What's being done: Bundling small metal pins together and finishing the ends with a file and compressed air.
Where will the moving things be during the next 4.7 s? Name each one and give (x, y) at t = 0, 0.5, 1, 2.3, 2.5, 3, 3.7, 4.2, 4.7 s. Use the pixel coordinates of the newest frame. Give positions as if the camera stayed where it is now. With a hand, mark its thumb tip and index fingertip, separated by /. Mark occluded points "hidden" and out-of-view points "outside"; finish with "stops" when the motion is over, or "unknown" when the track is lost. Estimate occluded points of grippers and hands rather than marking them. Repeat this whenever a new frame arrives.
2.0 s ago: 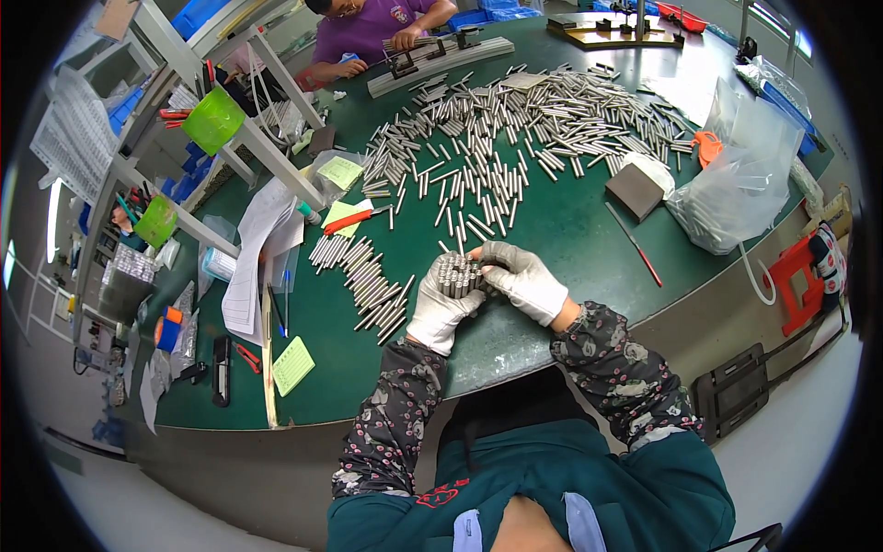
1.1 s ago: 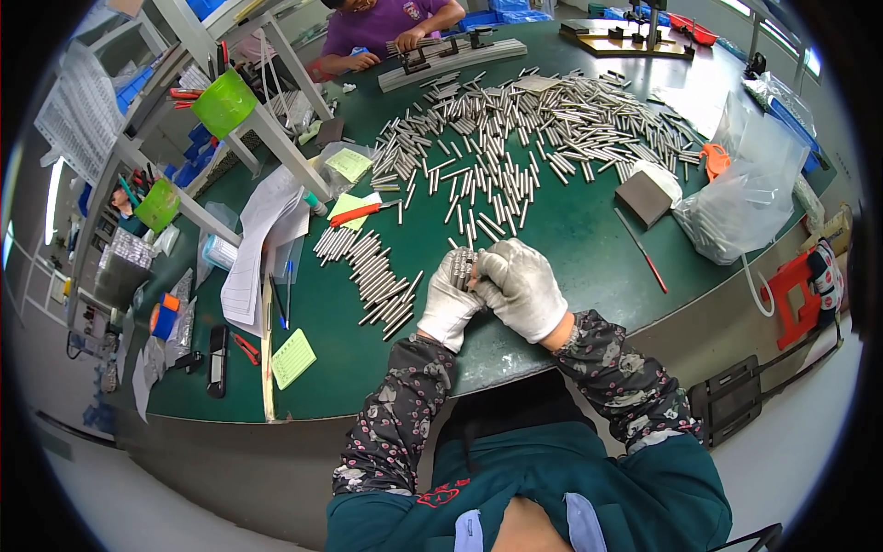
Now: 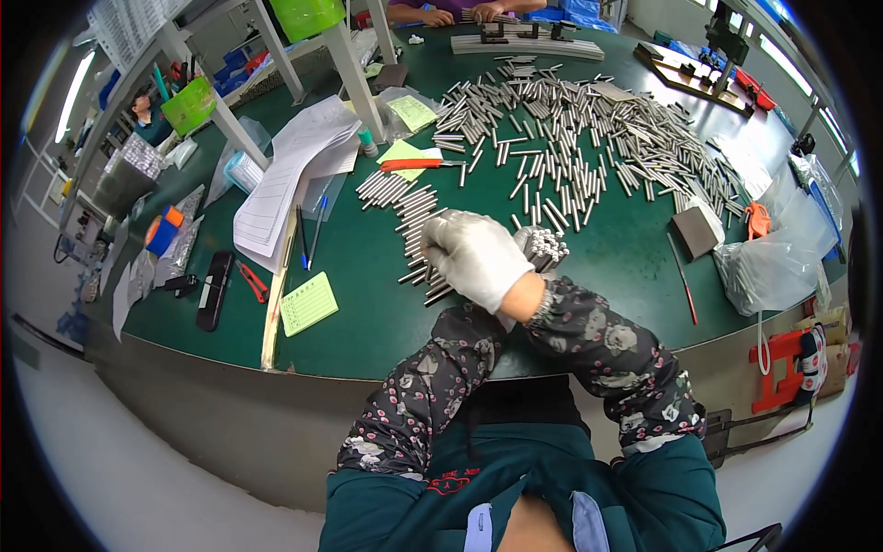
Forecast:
metal pin: hidden hidden hidden hidden hidden hidden (551, 240) (482, 250) (434, 247)
left hand: (546, 268)/(532, 228) (557, 275)/(551, 234) (554, 283)/(540, 235) (545, 287)/(542, 245) (545, 285)/(540, 244) (549, 285)/(545, 242) (554, 284)/(550, 242) (549, 278)/(547, 242) (552, 270)/(545, 233)
right hand: (438, 249)/(437, 246) (523, 211)/(525, 205) (539, 279)/(538, 238) (537, 274)/(537, 241) (537, 274)/(535, 243) (558, 248)/(561, 240) (566, 236)/(565, 224) (503, 241)/(499, 231) (449, 244)/(447, 237)

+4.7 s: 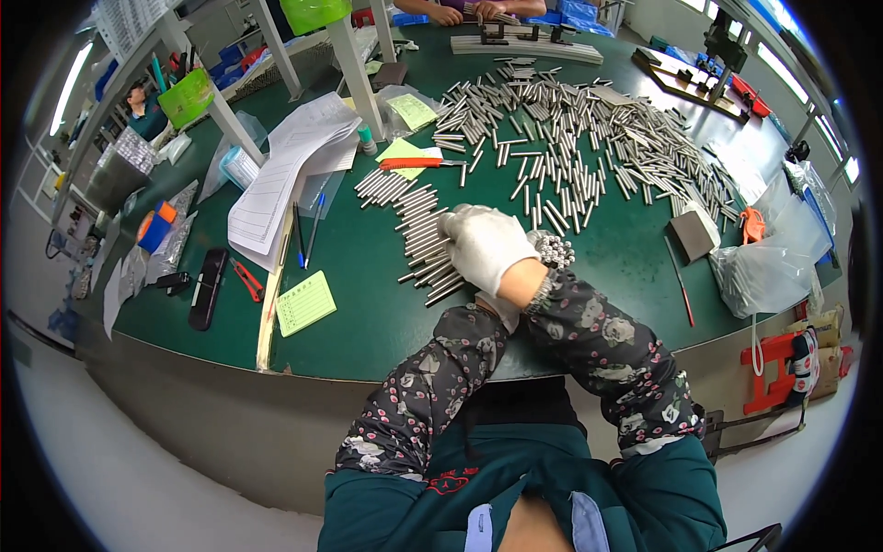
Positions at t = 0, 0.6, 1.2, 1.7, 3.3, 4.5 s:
bundle of metal pins: (550, 250) (539, 257) stops
left hand: (552, 272)/(545, 235) (550, 283)/(547, 242) (548, 289)/(547, 251) stops
right hand: (451, 244)/(449, 238) (562, 247)/(551, 240) (553, 250)/(542, 242) (553, 249)/(543, 242) unknown

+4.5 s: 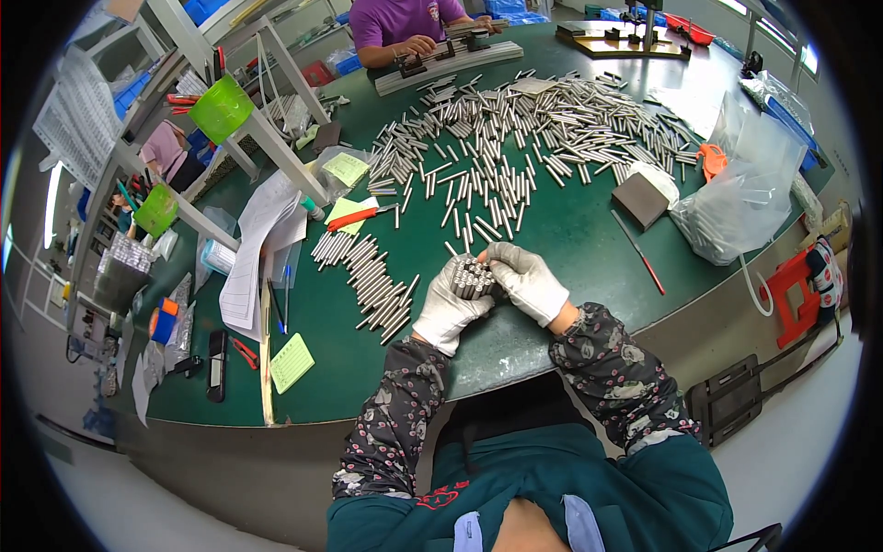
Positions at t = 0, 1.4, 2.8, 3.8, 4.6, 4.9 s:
bundle of metal pins: (472, 279) (470, 280) (502, 257) (466, 275) stops
left hand: (494, 304)/(483, 266) (495, 304)/(481, 260) (465, 293)/(482, 280) (491, 296)/(475, 262) stops

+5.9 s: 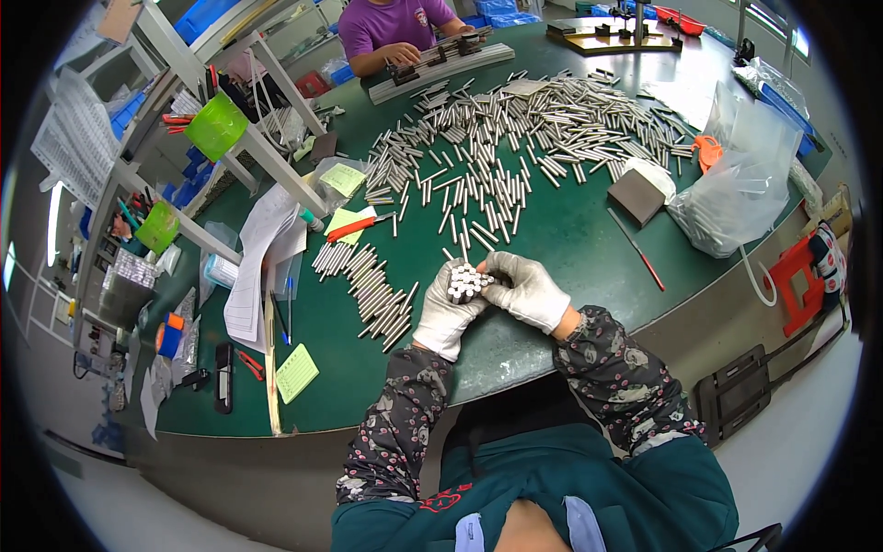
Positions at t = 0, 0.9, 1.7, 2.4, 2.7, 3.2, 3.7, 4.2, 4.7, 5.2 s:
bundle of metal pins: (466, 283) (466, 279) (467, 282) (476, 277) (482, 270) (477, 272) (466, 277) stops
metal pin: hidden hidden hidden (474, 249) (370, 299) hidden hidden hidden hidden hidden
left hand: (488, 303)/(470, 264) (489, 298)/(473, 263) (492, 300)/(477, 263) (496, 295)/(479, 258) (489, 283)/(473, 255) (499, 289)/(484, 253) (488, 300)/(471, 259) stops
right hand: (484, 290)/(479, 275) (488, 285)/(481, 269) (488, 273)/(487, 265) (488, 240)/(485, 231) (383, 300)/(380, 295) (459, 242)/(459, 233) (477, 292)/(473, 264) stops

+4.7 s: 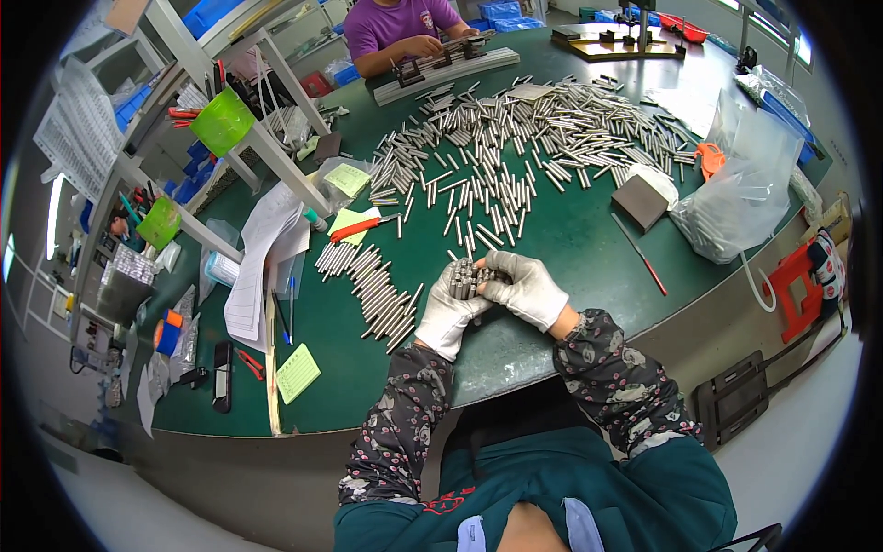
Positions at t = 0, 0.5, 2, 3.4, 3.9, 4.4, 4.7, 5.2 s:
bundle of metal pins: (468, 280) (467, 282) (468, 285) (475, 290) (483, 296) (489, 291) stops
left hand: (494, 299)/(478, 269) (494, 303)/(478, 267) (493, 304)/(477, 269) (502, 312)/(485, 271) (511, 319)/(485, 254) (512, 305)/(468, 240) (513, 311)/(477, 243) (509, 314)/(474, 239)
right hand: (480, 290)/(479, 267) (480, 294)/(478, 270) (479, 297)/(477, 272) (486, 299)/(486, 275) (495, 311)/(493, 286) (505, 309)/(498, 283) (508, 305)/(501, 286) (602, 225)/(605, 203)

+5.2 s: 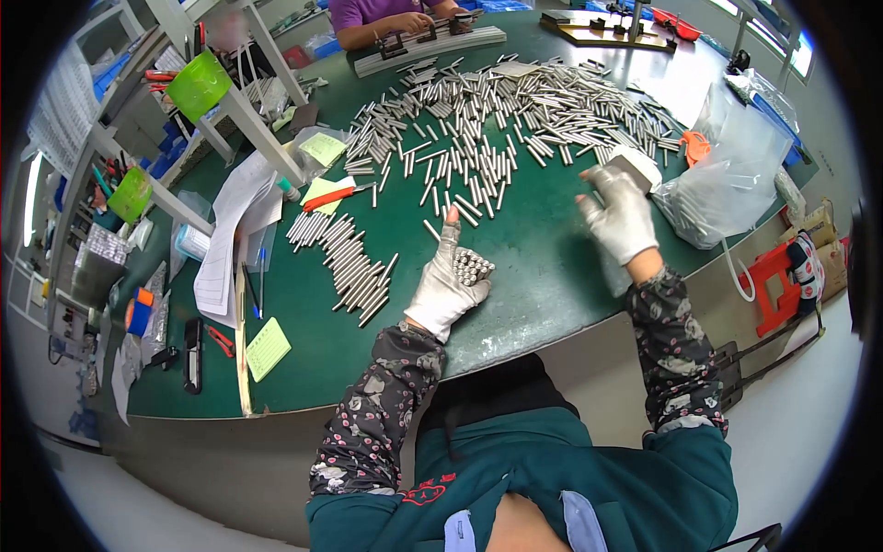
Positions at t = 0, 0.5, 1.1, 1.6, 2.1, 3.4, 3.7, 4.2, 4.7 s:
red-handled file: (621, 233) (621, 233) (614, 228) (596, 262) (506, 290) (496, 304) (500, 291) (496, 290) (491, 275)
left hand: (484, 289)/(450, 210) (493, 290)/(458, 217) (492, 296)/(470, 216) (496, 296)/(485, 240) (495, 288)/(481, 233) (500, 288)/(452, 212) stops
right hand: (583, 201)/(586, 180) (489, 277)/(487, 251) (611, 226)/(622, 215) (599, 253)/(604, 246) (539, 325)/(510, 288) (519, 329)/(499, 291) (514, 328)/(501, 287) (515, 322)/(501, 281) (510, 306)/(495, 270)

